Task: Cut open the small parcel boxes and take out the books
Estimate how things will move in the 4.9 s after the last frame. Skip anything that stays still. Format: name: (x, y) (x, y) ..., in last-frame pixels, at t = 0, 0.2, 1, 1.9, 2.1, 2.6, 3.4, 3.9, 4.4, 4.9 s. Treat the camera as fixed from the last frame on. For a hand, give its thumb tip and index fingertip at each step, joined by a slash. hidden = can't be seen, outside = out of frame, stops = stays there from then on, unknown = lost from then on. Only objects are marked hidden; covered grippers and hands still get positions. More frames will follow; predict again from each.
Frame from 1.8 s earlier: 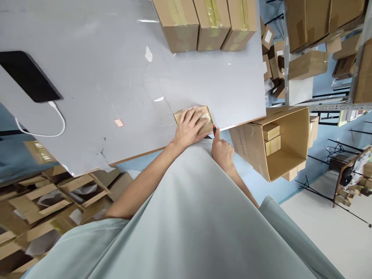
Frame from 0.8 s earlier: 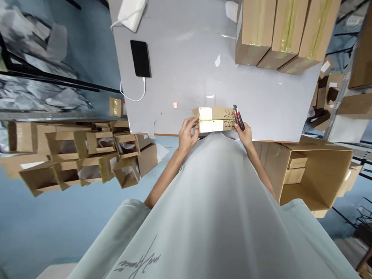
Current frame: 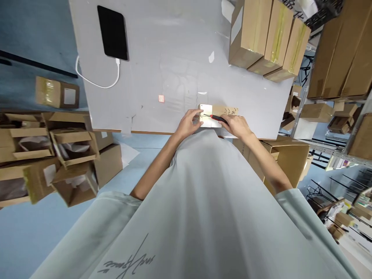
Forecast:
small cardboard parcel box: (218, 117) (218, 117) (218, 118) (212, 117) (202, 115) (209, 115) (222, 113) (223, 113) (224, 117) (223, 116)
red and black utility knife: (218, 119) (217, 120) (226, 119) (252, 116) (236, 117) (234, 118) (230, 119) (217, 122) (215, 126) (218, 128)
left hand: (202, 123)/(203, 111) (202, 123)/(203, 112) (201, 123)/(202, 112) (197, 119)/(194, 111) (185, 115)/(180, 109) unknown
right hand: (220, 121)/(221, 119) (217, 121)/(219, 119) (234, 120)/(228, 119) (249, 120)/(250, 122) (233, 117)/(231, 121) unknown

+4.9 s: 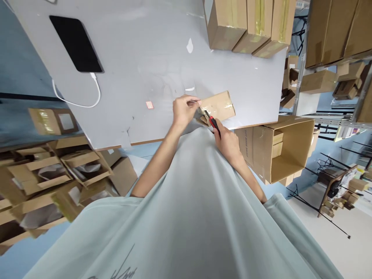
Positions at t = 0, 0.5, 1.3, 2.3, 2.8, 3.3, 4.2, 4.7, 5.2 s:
red and black utility knife: (213, 122) (208, 114) (245, 116) (238, 113) (240, 123) (244, 108) stops
left hand: (199, 102)/(201, 100) (196, 101)/(197, 99) (230, 112)/(227, 106) (229, 121)/(230, 111) (232, 125)/(231, 115) (219, 114)/(210, 97) (208, 112)/(199, 105) (208, 110)/(202, 101) (199, 116)/(201, 101)
right hand: (216, 130)/(214, 118) (211, 123)/(208, 112) (240, 124)/(240, 111) (236, 128)/(235, 110) (238, 135)/(240, 120) (242, 113)/(240, 112) (224, 108)/(224, 102) (229, 105)/(227, 102) (224, 114)/(221, 105)

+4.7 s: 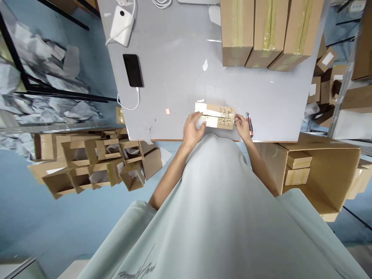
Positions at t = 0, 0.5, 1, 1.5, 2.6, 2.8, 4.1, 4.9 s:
small blue and yellow children's book: hidden hidden (214, 120) (214, 120) (214, 120) (214, 120) (225, 119) (204, 111)
left hand: (206, 121)/(204, 112) (202, 125)/(205, 112) (206, 132)/(203, 130) (210, 127)/(196, 109) (198, 124)/(192, 115) (199, 124)/(198, 119) (225, 126)/(223, 122) (201, 112)/(199, 110)
right hand: (235, 118)/(235, 114) (226, 127)/(225, 117) (229, 132)/(227, 132) (225, 118)/(223, 111) (235, 121)/(235, 120) (242, 123)/(238, 120) (230, 131)/(228, 132) (224, 126)/(226, 121)

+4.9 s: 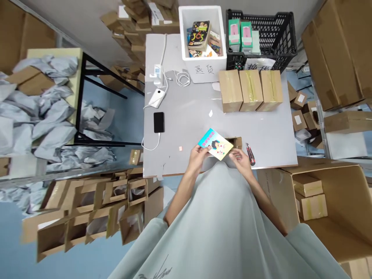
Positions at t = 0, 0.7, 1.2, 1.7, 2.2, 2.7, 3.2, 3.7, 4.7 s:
small blue and yellow children's book: (216, 144) (195, 154) (193, 157) (200, 155) (205, 151) (203, 145) (202, 152) (204, 149) (207, 152)
left hand: (211, 146)/(209, 145) (196, 149)/(196, 145) (199, 154)/(196, 154) (207, 154)/(204, 146) (207, 154)/(205, 154) (214, 158)/(213, 159) (203, 155)/(205, 153) (207, 153)/(206, 154) (206, 153)/(207, 153)
right hand: (229, 154)/(230, 151) (217, 155)/(219, 152) (217, 156)/(217, 152) (217, 157)/(218, 155) (218, 152)/(222, 148) (209, 156)/(211, 151) (220, 151)/(218, 151) (224, 146)/(225, 137) (221, 153)/(219, 151)

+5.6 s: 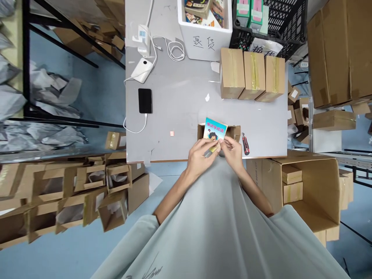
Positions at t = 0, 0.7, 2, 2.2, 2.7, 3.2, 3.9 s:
small blue and yellow children's book: (214, 133) (215, 138) (216, 141) (215, 142) (215, 139) (214, 141) (212, 136)
left hand: (218, 147)/(219, 142) (210, 143)/(208, 142) (205, 141)/(206, 140) (202, 141)/(206, 144) (203, 142)/(206, 135) (206, 140)/(207, 142) (195, 135)/(196, 128)
right hand: (218, 139)/(214, 139) (224, 138)/(219, 135) (222, 144)/(219, 141) (224, 143)/(219, 146) (225, 141)/(224, 134) (224, 140)/(224, 143) (218, 140)/(218, 136)

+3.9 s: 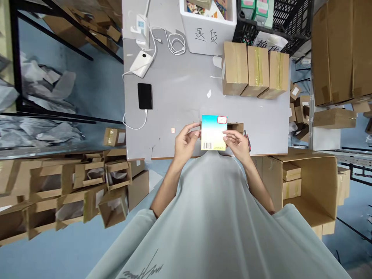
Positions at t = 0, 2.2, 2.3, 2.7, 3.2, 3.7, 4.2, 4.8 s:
small cardboard parcel box: (228, 129) (228, 129) (228, 129) (213, 135) (136, 196) (31, 275) outside outside
small blue and yellow children's book: (214, 133) outside outside outside hidden hidden hidden hidden
left hand: (200, 132)/(200, 125) (194, 139)/(193, 137) (198, 136)/(197, 134) (190, 145)/(192, 145) (143, 201)/(154, 190) (74, 260)/(95, 236) outside outside
right hand: (223, 137)/(222, 133) (244, 140)/(243, 140) (240, 137)/(239, 136) (233, 134)/(228, 134) unknown

